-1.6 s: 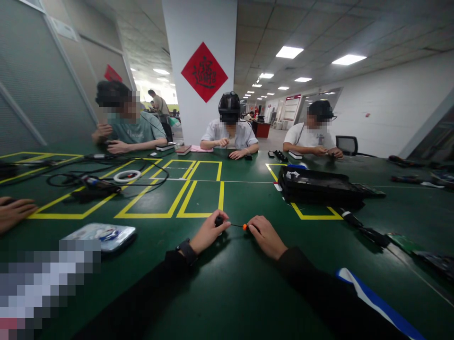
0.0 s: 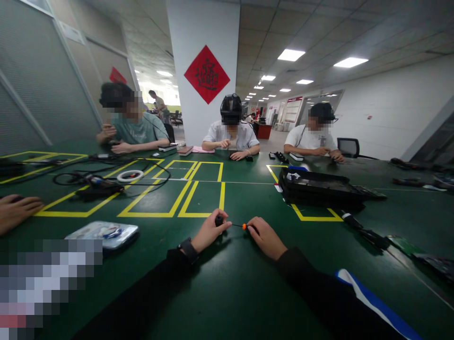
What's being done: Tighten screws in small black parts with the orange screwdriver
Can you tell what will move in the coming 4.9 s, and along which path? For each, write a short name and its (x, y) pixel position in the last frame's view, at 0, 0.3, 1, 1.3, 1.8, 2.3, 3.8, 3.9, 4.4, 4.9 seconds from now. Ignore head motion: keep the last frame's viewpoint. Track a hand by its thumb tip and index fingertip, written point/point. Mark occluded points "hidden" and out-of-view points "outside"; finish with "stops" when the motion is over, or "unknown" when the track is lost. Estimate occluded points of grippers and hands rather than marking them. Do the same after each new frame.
right hand: (250, 227)/(247, 229) (249, 229)/(247, 227) (251, 227)/(246, 227) (248, 232)/(246, 228) (247, 232)/(248, 240) (247, 231)/(246, 237) (248, 230)/(245, 229) (249, 230)/(245, 230) (248, 229)/(244, 228) (248, 227)/(244, 226)

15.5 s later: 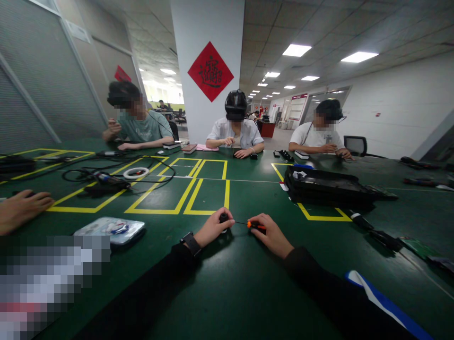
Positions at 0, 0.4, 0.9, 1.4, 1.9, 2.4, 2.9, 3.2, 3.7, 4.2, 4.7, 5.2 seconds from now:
small black part with white band: (224, 219) (223, 219) (223, 220) (221, 219) (224, 220) (225, 221) (226, 220) (225, 219) (220, 225) (239, 225) (237, 220) (236, 213)
left hand: (234, 221)/(232, 220) (234, 221)/(232, 219) (234, 221)/(232, 220) (230, 216)/(228, 215) (234, 222)/(232, 218) (234, 228)/(234, 217) (234, 228)/(237, 214) (231, 226)/(232, 211) (223, 215)/(226, 205) (239, 229)/(240, 219) (232, 219)/(237, 224) (237, 224)/(235, 221)
right hand: (254, 228)/(249, 224) (252, 228)/(250, 224) (252, 229)/(251, 228) (256, 224)/(252, 223) (255, 229)/(254, 224) (249, 231)/(246, 223) (232, 223)/(233, 225) (241, 227)/(242, 228) (241, 208)/(240, 199) (247, 233)/(246, 221) (242, 228)/(243, 208) (239, 220)/(241, 202)

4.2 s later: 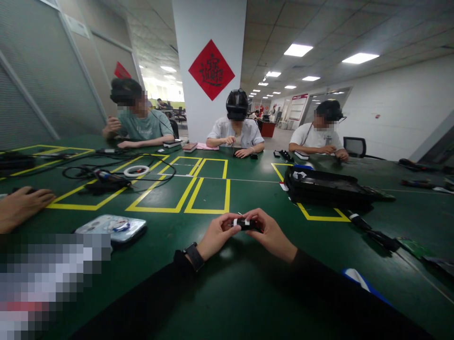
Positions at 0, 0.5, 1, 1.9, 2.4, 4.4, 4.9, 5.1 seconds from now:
small black part with white band: (243, 224) (240, 219) (240, 212) (315, 227) (322, 229) (378, 249) stops
left hand: (241, 228)/(242, 218) (234, 218)/(239, 223) (239, 223)/(237, 220) (236, 231)/(233, 216) (235, 230)/(232, 221) (246, 232)/(246, 231) (277, 252)/(283, 256) (274, 247)/(279, 254)
right hand: (249, 232)/(249, 220) (244, 227)/(245, 208) (241, 219)/(243, 202) (318, 230)/(312, 222) (318, 232)/(315, 223) (378, 245)/(391, 243) (282, 259)/(280, 252) (282, 255)/(275, 252)

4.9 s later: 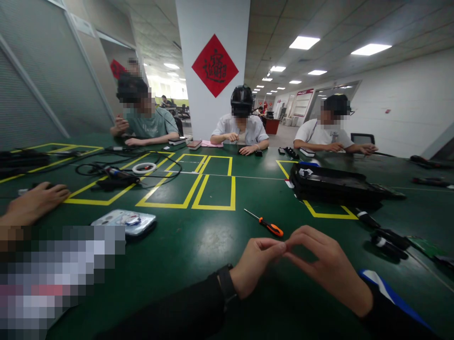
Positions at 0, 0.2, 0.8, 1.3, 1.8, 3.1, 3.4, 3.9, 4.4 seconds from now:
left hand: (285, 247)/(290, 252) (282, 242)/(287, 249) (290, 248)/(297, 261) (240, 235)/(238, 239) stops
right hand: (290, 254)/(288, 248) (290, 250)/(282, 247) (305, 250)/(298, 249) (412, 261)/(413, 256) (404, 261)/(403, 253) (402, 259)/(403, 252) (402, 259)/(402, 252) stops

